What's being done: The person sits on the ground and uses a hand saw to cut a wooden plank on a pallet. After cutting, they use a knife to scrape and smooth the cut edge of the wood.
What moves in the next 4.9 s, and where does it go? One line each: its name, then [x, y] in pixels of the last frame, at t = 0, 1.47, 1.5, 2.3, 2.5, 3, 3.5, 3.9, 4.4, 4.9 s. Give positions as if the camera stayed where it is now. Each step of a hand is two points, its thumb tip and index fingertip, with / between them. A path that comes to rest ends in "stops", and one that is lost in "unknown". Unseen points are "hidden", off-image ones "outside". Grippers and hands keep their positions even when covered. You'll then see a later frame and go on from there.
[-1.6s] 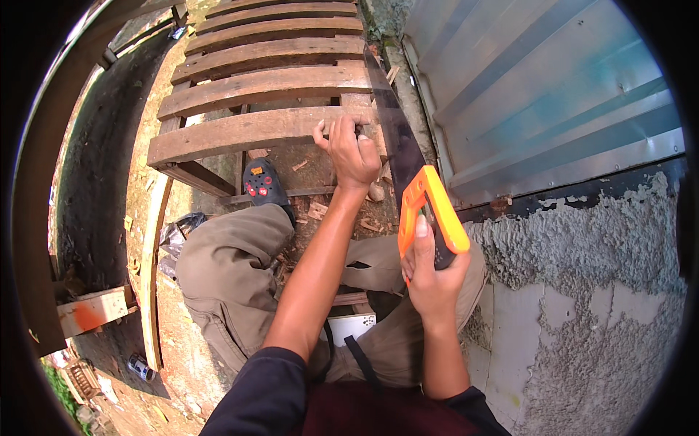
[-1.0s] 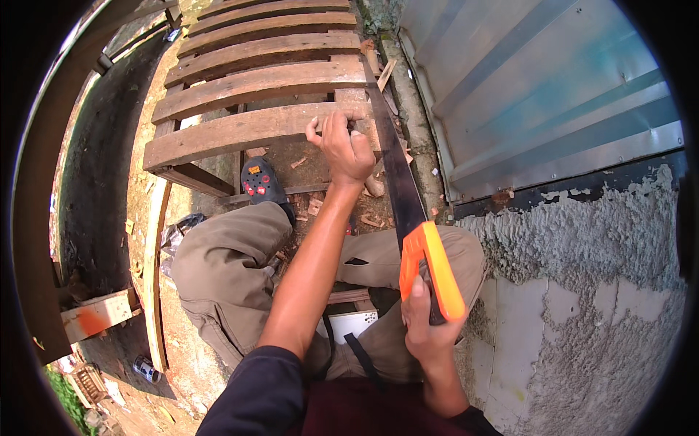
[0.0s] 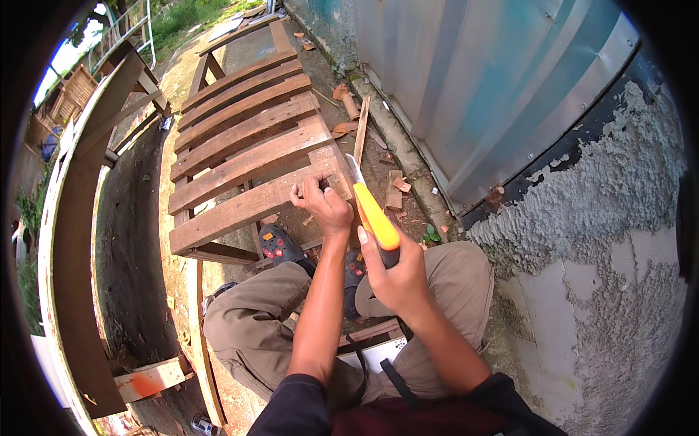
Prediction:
hand saw with orange handle: [358, 191] [357, 185] [354, 174] [347, 180] [360, 218] [355, 189] [368, 213] [390, 277] [391, 276] [384, 284]
right hand: [361, 240]/[367, 240] [370, 250]/[372, 252] [358, 222]/[362, 225] [348, 233]/[355, 245] [364, 272]/[369, 280] [358, 253]/[363, 268] [367, 278]/[375, 289] [392, 365]/[394, 368] [397, 368]/[397, 371] [392, 376]/[395, 378]

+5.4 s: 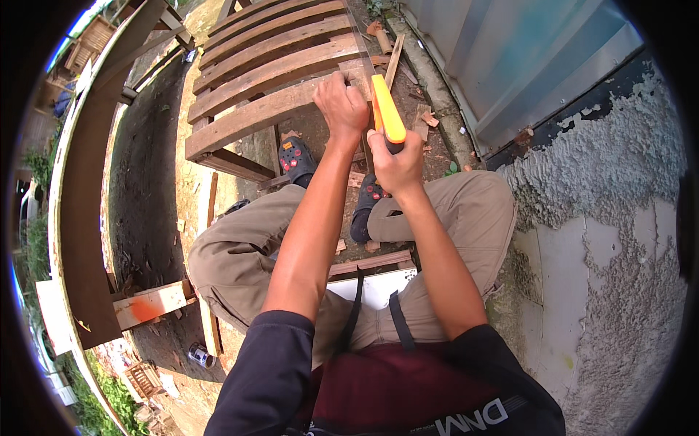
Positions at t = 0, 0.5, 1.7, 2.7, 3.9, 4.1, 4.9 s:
hand saw with orange handle: [374, 82] [385, 75] [360, 81] [391, 160] [387, 183] [367, 82] [378, 192]
short square wooden post: [360, 87] [372, 88] [358, 98] [368, 99] [362, 106] [369, 103] [372, 113]
left hand: [353, 88]/[350, 81] [362, 85]/[357, 79] [346, 85]/[350, 95] [352, 84]/[358, 89] [339, 88]/[343, 92] [337, 80]/[347, 87] [340, 77]/[346, 80]
right hand: [370, 131]/[374, 146] [384, 122]/[384, 139] [362, 134]/[366, 142] [406, 263]/[406, 261] [405, 286]/[405, 281] [363, 150]/[374, 154] [428, 313]/[437, 315]

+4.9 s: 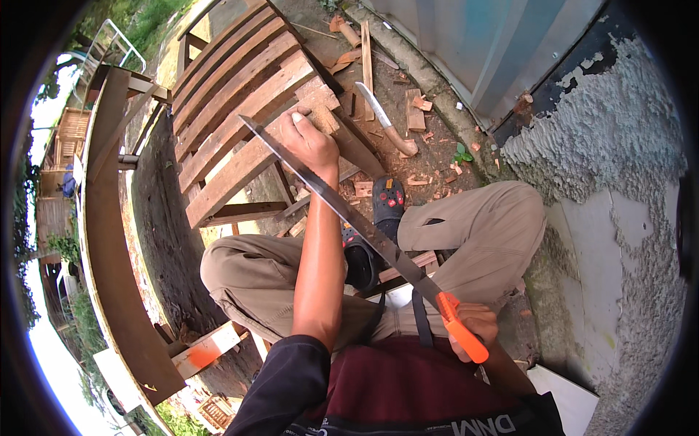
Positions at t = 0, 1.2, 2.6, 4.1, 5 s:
hand saw with orange handle: [366, 231] [428, 154] stops
machete with wooden handle: [386, 122] [386, 122] [402, 135] [391, 173] [371, 175]
short square wooden post: [343, 137] [329, 176] [324, 193] [320, 203] [354, 195]
left hand: [294, 115]/[304, 112] [284, 172]/[296, 167] [307, 219]/[296, 176] [303, 213]/[277, 193] [355, 212]/[334, 178]
right hand: [448, 332]/[457, 333] [412, 196]/[417, 179] [405, 187]/[409, 179] [384, 228]/[395, 232] [380, 248]/[386, 247]

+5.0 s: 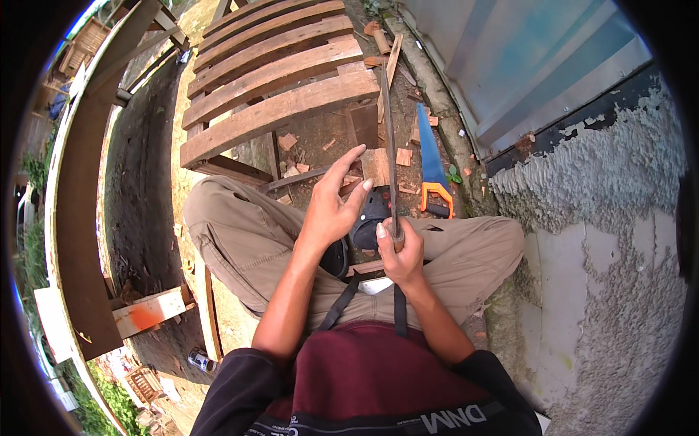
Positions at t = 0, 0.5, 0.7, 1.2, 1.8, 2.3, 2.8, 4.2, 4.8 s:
machete with wooden handle: [391, 158] [389, 150] [385, 152] [391, 151] [479, 133] [407, 135] [390, 162] [415, 145] [392, 161]
left hand: [371, 185]/[361, 148] [370, 181]/[360, 145] [375, 186]/[362, 146] [380, 189]/[369, 147] [375, 195]/[361, 156] [372, 199]/[359, 158] [376, 198]/[364, 157] [373, 204]/[364, 159] [371, 197]/[361, 157]
right hand: [379, 229]/[381, 231] [380, 220]/[384, 220] [382, 212]/[386, 217] [386, 221]/[390, 229] [388, 243]/[392, 250] [381, 246]/[391, 253] [389, 240]/[394, 245] [393, 244]/[402, 255] [389, 241]/[396, 251]

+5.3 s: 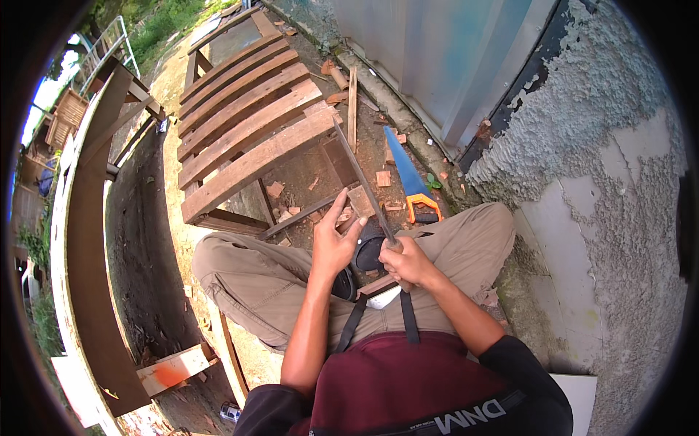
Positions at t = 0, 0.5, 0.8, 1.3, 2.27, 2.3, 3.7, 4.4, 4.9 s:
machete with wooden handle: [364, 185] [373, 172] [365, 180] [372, 190] [576, 237] [569, 257] [361, 189] [371, 188] [334, 181]
short square wooden post: [362, 203] [363, 201] [360, 201] [366, 206] [370, 205] [371, 204] [323, 231] [324, 221] [339, 204]
left hand: [362, 221]/[344, 190] [362, 221]/[344, 190] [362, 218]/[345, 188] [368, 224]/[353, 192] [369, 221]/[353, 191] [369, 220]/[354, 190] [310, 246]/[286, 217] [313, 239]/[290, 211] [348, 225]/[324, 194]
right hand: [378, 256]/[383, 262] [380, 250]/[387, 253] [380, 253]/[388, 260] [383, 265]/[389, 268] [408, 257]/[416, 262] [409, 261]/[415, 264] [376, 242]/[383, 252] [378, 256]/[375, 250] [360, 239]/[365, 234]

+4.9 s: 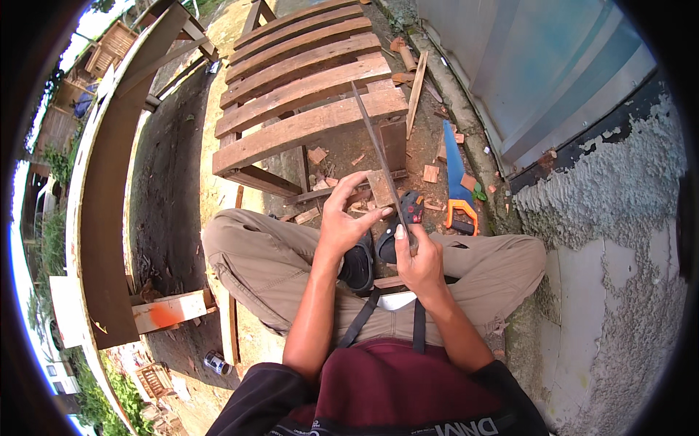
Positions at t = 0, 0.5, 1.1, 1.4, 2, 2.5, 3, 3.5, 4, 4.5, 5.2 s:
machete with wooden handle: [382, 163] [394, 162] [400, 148] [521, 126] [435, 117] [436, 190] [430, 128] [389, 175] [388, 186] [464, 125] [384, 191]
right hand: [396, 233]/[402, 228] [402, 224]/[406, 227] [405, 225]/[405, 230] [421, 231]/[414, 236] [421, 230]/[415, 238] [431, 251]/[433, 262] [411, 241]/[410, 242] [401, 238]/[400, 251] [400, 240]/[406, 248] [408, 246]/[408, 245] [396, 249]/[400, 255]

